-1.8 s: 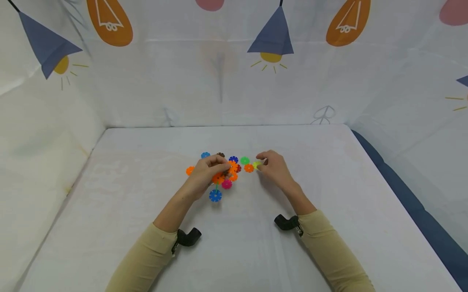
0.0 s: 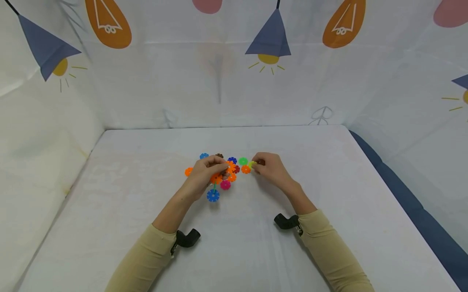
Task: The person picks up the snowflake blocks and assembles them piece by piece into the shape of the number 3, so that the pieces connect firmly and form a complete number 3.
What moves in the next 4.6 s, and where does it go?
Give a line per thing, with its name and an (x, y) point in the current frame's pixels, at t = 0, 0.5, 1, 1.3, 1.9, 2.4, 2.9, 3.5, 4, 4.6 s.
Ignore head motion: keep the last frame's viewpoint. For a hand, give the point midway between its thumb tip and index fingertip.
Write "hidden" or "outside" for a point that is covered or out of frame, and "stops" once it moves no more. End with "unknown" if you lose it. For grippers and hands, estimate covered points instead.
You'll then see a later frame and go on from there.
yellow-green snowflake block: (252, 164) (247, 163) (241, 164) (239, 164) (238, 166) (237, 167) (236, 166) (234, 164) stops
right hand: (253, 167) (247, 167) (243, 168) (240, 168) (238, 169) (238, 170) (236, 170) (236, 167) (242, 167) (246, 169)

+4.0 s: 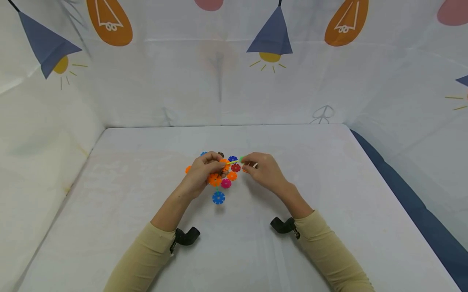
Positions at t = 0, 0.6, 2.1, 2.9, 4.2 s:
right hand: (242, 166) (247, 168) (247, 175) (244, 159) (243, 164)

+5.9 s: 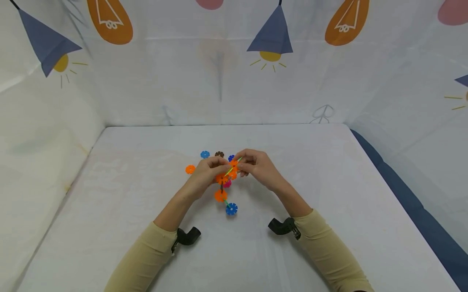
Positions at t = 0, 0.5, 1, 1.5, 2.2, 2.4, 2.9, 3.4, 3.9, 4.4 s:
right hand: (236, 163) (235, 163) (241, 163) (238, 169) (237, 171) (239, 173) (241, 175) (242, 172) stops

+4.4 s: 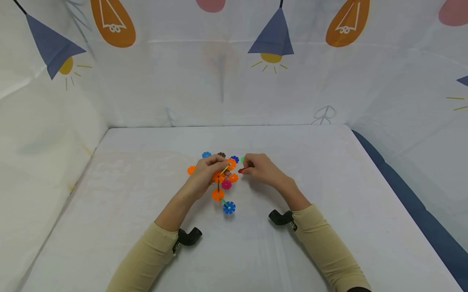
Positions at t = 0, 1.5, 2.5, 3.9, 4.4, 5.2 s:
dark red snowflake block: (242, 170) (236, 160) (235, 161) (226, 158) (228, 161) (228, 162)
right hand: (245, 171) (238, 163) (236, 165) (234, 173) (230, 179) (236, 183)

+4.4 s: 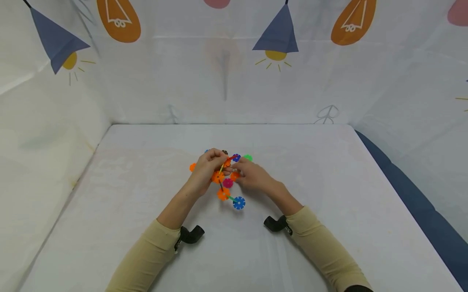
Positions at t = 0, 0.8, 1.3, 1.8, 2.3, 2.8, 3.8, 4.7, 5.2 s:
orange snowflake block: (235, 176) (237, 179) (236, 179) (237, 180) (239, 179) (241, 164) (244, 155) (242, 159) (242, 160)
right hand: (233, 177) (239, 181) (237, 181) (239, 182) (239, 179) (241, 166) (244, 154) (242, 157) (242, 159)

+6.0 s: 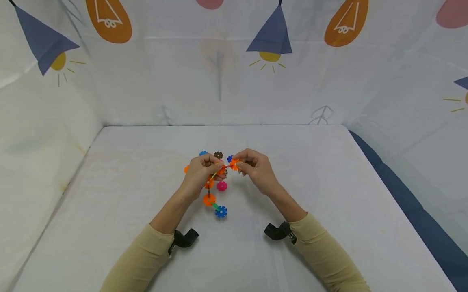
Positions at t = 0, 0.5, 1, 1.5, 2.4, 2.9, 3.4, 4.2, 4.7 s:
yellow-green snowflake block: (213, 176) (213, 175) (214, 183) (213, 184) (208, 183) (209, 183) (209, 183) (208, 184) (205, 185)
orange snowflake block: (221, 171) (221, 171) (219, 176) (217, 178) (210, 174) (210, 174) (210, 175) stops
orange snowflake block: (235, 164) (234, 163) (232, 165) (229, 166) (222, 163) stops
right hand: (235, 162) (235, 161) (233, 162) (231, 163) (233, 172) (224, 186) (222, 190) (225, 189) (228, 184)

